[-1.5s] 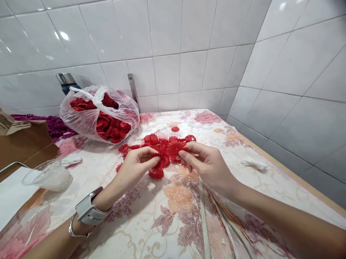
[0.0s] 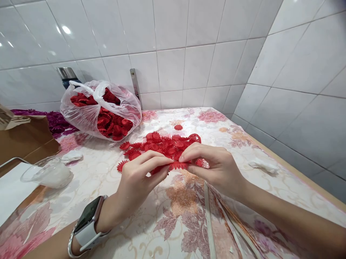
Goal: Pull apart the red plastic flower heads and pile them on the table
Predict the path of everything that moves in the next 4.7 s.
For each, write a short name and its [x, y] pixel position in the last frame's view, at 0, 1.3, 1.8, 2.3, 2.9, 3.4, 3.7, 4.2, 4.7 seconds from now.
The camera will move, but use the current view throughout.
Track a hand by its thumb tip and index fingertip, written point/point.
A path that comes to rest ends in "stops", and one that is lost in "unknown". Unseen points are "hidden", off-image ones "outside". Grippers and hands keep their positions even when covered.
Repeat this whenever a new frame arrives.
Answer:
red plastic flower head: [178, 165] [184, 169] [177, 166] [178, 164] [180, 169] [181, 168] [184, 154] [182, 150] [184, 156]
stack of red plastic flower heads: [158, 168] [155, 170] [154, 176] [148, 170] [147, 172] [148, 173] [151, 165] [159, 158] [160, 159]
left hand: [168, 165]/[174, 165] [178, 168]/[175, 180] [171, 161]/[164, 177] [172, 170]/[175, 172] [169, 168]/[174, 168] [169, 168]/[174, 169] [159, 149]/[165, 151] [165, 157]/[161, 145] [166, 158]/[163, 150]
right hand: [183, 164]/[180, 167] [183, 159]/[180, 159] [182, 169]/[179, 165] [180, 171]/[181, 168] [181, 168]/[183, 168] [182, 168]/[182, 168] [183, 152]/[185, 154] [187, 151]/[189, 149] [189, 152]/[187, 150]

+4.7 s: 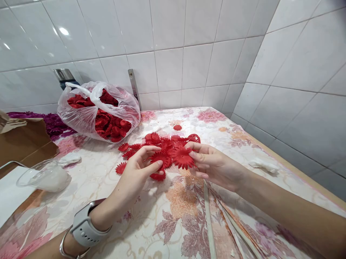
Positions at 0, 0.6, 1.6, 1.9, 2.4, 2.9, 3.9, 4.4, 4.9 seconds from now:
red plastic flower head: [183, 158] [183, 156] [178, 170] [178, 170] [177, 176] [169, 166] hidden hidden hidden
left hand: [165, 160]/[162, 152] [164, 156]/[162, 148] [180, 179]/[182, 164] [180, 179]/[181, 166] [176, 171]/[177, 167] [162, 162]/[161, 154] [160, 156]/[156, 150] [171, 167]/[170, 163] [176, 172]/[175, 166]
right hand: [188, 154]/[186, 152] [183, 154]/[190, 153] [176, 170]/[179, 170] [176, 171]/[179, 171] [179, 170]/[178, 177] [178, 167]/[182, 172] [182, 153]/[184, 156] [179, 168]/[175, 171] [177, 165]/[177, 172]

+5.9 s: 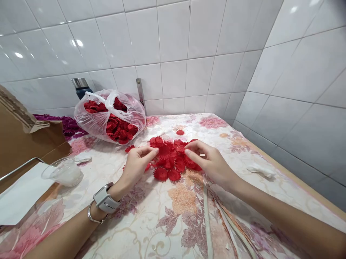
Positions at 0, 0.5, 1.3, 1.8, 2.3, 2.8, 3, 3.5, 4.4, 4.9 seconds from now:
red plastic flower head: hidden [172, 164] [175, 170] [176, 173] [176, 174] [188, 159] [188, 160] [184, 160] [202, 132] hidden
left hand: [160, 151]/[160, 157] [168, 158]/[166, 165] [178, 172]/[176, 175] [176, 169]/[178, 175] [175, 175]/[178, 182] [165, 164]/[165, 172] [164, 164]/[165, 171] [170, 160]/[170, 168] [166, 163]/[157, 177] [160, 153]/[159, 149]
right hand: [184, 151]/[184, 152] [178, 159]/[181, 168] [178, 167]/[180, 178] [180, 167]/[183, 176] [178, 173]/[181, 179] [188, 160]/[191, 168] [190, 157]/[192, 165] [189, 161]/[188, 168] [208, 137]/[211, 142] [191, 154]/[199, 161]

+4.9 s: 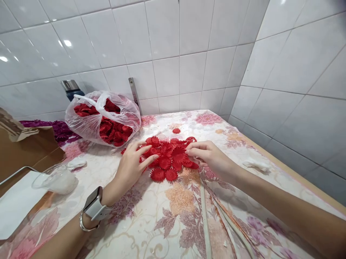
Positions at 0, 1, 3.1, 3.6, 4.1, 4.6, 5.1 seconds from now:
red plastic flower head: hidden [174, 178] hidden hidden hidden [170, 175] [174, 187]
left hand: [155, 154]/[154, 150] [168, 175]/[175, 179] unknown
right hand: [186, 153]/[194, 160] [180, 171]/[176, 180] [171, 152]/[172, 155] [116, 141]/[116, 137] [147, 148]/[146, 150] [172, 174]/[175, 172] [173, 180]/[176, 182]

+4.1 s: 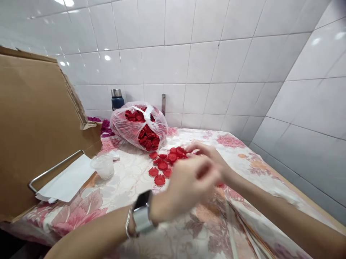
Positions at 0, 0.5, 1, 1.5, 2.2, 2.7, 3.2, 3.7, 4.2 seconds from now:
red plastic flower head: hidden [205, 182] [212, 191] [211, 180] [209, 184] [212, 183] [210, 187] [211, 188] [211, 179]
left hand: [216, 168]/[214, 177] [210, 181]/[205, 183] [212, 191]/[206, 190] [208, 175]/[209, 189] [207, 186]/[204, 189] [206, 184]/[208, 185] [211, 189]/[206, 187] [211, 192]/[210, 189] [206, 186]/[209, 185]
right hand: [186, 154]/[185, 155] [207, 181]/[208, 180] [213, 184]/[212, 188] [222, 185]/[216, 188] [211, 185]/[214, 186] [213, 187]/[211, 185] [219, 196]/[218, 206] [213, 189]/[213, 188] [216, 180]/[221, 177]

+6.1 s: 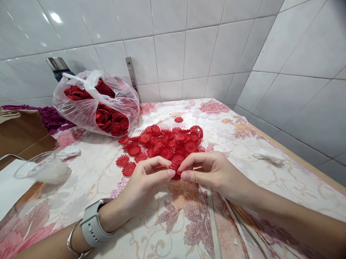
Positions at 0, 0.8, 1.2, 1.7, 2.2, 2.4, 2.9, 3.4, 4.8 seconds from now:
red plastic flower head: [176, 168] [177, 167] [178, 167] [179, 169] [178, 168] [178, 167] [178, 173] [177, 177] [173, 164]
left hand: [178, 172]/[174, 171] [179, 173]/[176, 171] [181, 175]/[174, 176] [181, 176]/[176, 175] [182, 176]/[177, 176] [185, 178]/[178, 178] [182, 174]/[177, 177] [177, 178]/[176, 178] [162, 158]/[157, 162]
right hand: [179, 176]/[179, 176] [179, 174]/[179, 177] [181, 176]/[182, 179] [180, 179]/[183, 179] [184, 177]/[185, 179] [182, 180]/[185, 183] [181, 177]/[180, 183] [186, 181]/[187, 184] [191, 155]/[196, 159]

